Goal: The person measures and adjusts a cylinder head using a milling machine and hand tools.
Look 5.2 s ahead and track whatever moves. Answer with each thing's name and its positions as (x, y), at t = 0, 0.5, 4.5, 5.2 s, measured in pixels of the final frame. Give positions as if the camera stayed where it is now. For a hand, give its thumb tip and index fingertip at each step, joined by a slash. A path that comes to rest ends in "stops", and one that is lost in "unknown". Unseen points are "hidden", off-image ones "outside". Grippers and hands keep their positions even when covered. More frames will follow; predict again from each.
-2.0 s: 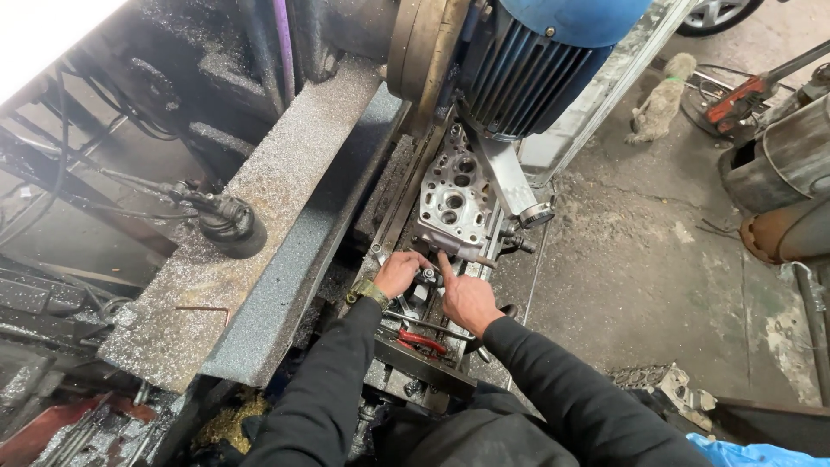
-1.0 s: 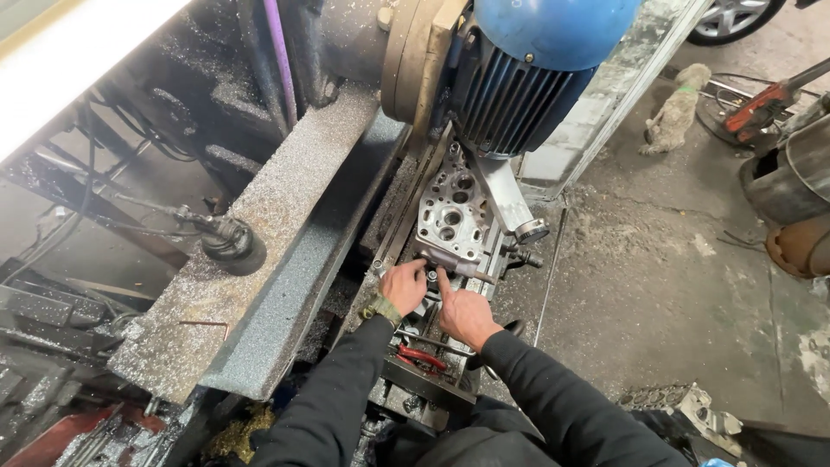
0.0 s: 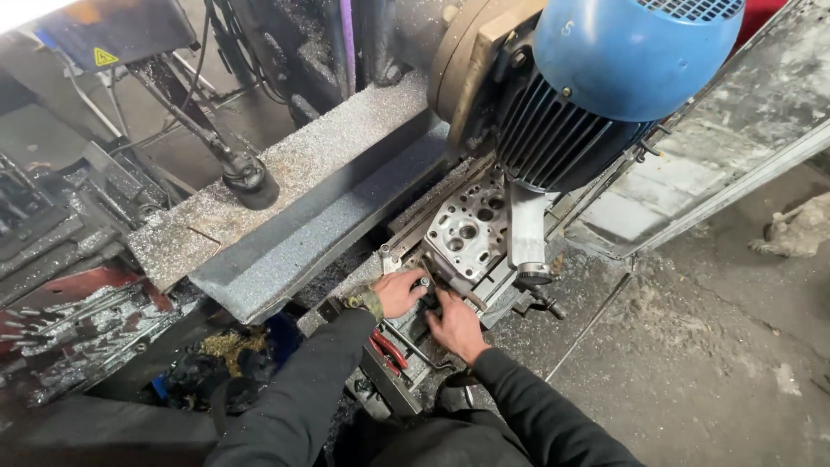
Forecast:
dark slotted steel clamp with bolt: (427, 294) (422, 307) outside outside
left hand: (423, 290)/(426, 275) (421, 299)/(419, 289) outside outside

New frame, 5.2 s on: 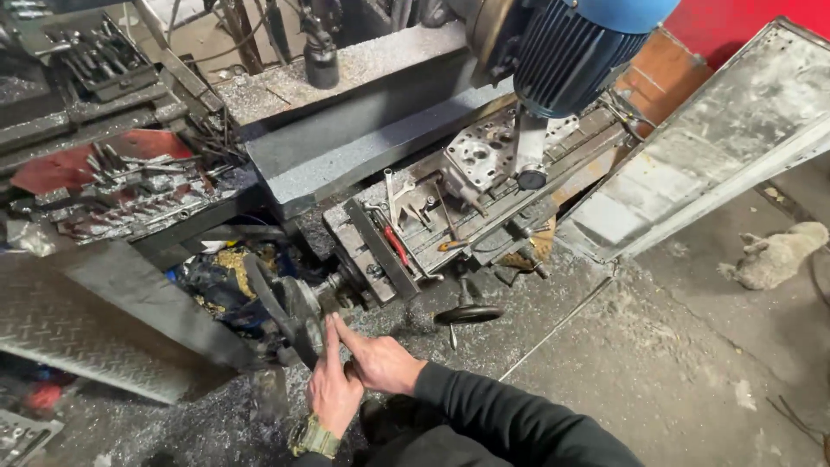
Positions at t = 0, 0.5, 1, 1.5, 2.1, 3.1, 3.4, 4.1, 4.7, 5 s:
dark slotted steel clamp with bolt: (348, 365) (359, 370) (368, 349) (384, 337) (430, 266) (405, 206) (413, 197) stops
left hand: (348, 370)/(324, 319) (364, 377)/(332, 328) (371, 363)/(348, 310) (384, 349)/(367, 295) (421, 276)/(424, 242) (403, 204)/(415, 202) (407, 205)/(414, 203) (405, 209)/(414, 200) (407, 208)/(414, 195) (406, 206)/(417, 193)
right hand: (354, 372)/(337, 313) (361, 377)/(350, 323) (371, 360)/(363, 307) (388, 347)/(385, 292) (433, 276)/(432, 253) (410, 208)/(419, 201) (421, 199)/(423, 194) (420, 197)/(427, 190) (422, 201)/(426, 187) (419, 195)/(425, 183)

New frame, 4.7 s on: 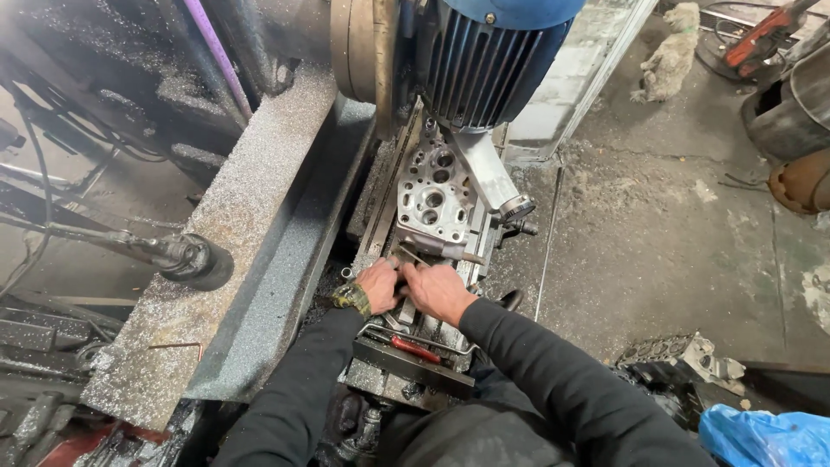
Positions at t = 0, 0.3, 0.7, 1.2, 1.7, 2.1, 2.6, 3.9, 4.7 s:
dark slotted steel clamp with bolt: (401, 285) (399, 285) (403, 283) (403, 275) (427, 289) (439, 280) (502, 270) outside outside
left hand: (399, 296)/(395, 275) (396, 296)/(396, 272) (386, 290)/(403, 274) (389, 283)/(391, 271) (408, 294)/(420, 289) (418, 284)/(426, 283) (497, 273)/(490, 251) outside outside
right hand: (416, 290)/(409, 271) (411, 289)/(406, 270) (422, 284)/(424, 278) (441, 294)/(440, 283) (443, 276)/(436, 262) (466, 261)/(448, 255) (535, 278)/(530, 266) outside outside

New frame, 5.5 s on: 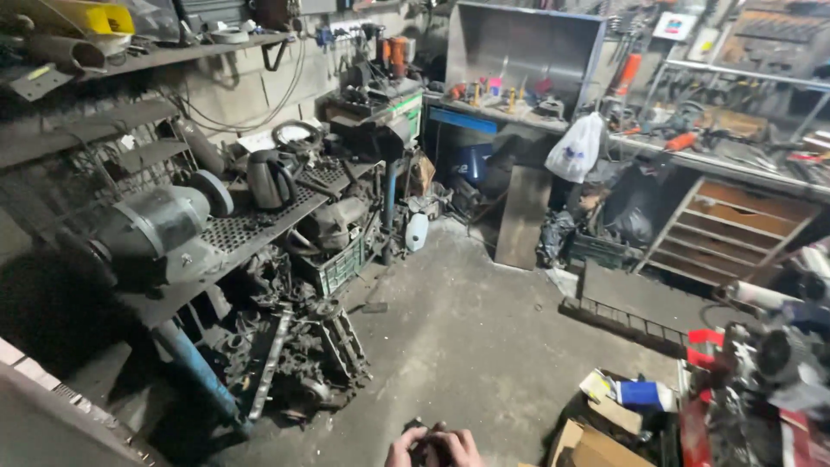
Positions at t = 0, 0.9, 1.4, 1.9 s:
dark slotted steel clamp with bolt: (420, 438) (433, 215) (417, 138) (400, 127)
left hand: (420, 428)/(436, 426) (429, 212)/(428, 214) (417, 137)/(414, 136) (402, 133)/(391, 136)
right hand: (431, 445)/(435, 435) (444, 219)/(444, 213) (426, 142)/(426, 135) (408, 127)/(408, 120)

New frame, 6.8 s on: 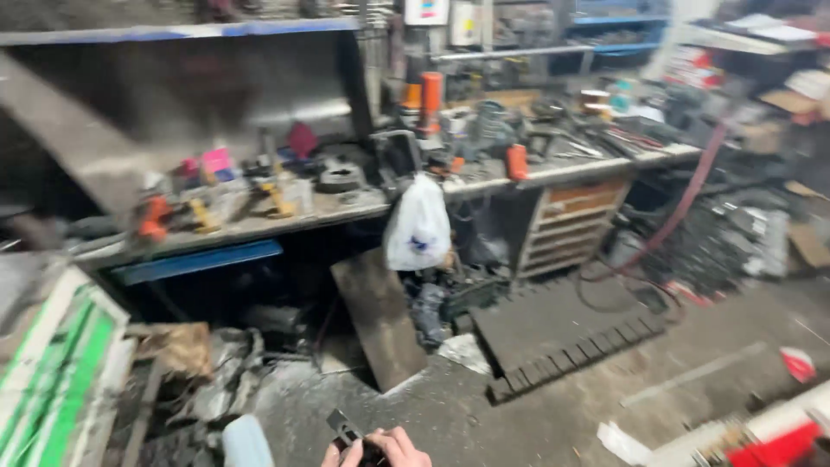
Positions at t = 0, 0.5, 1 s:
dark slotted steel clamp with bolt: (350, 435) outside outside
right hand: (373, 451)/(368, 438) outside outside

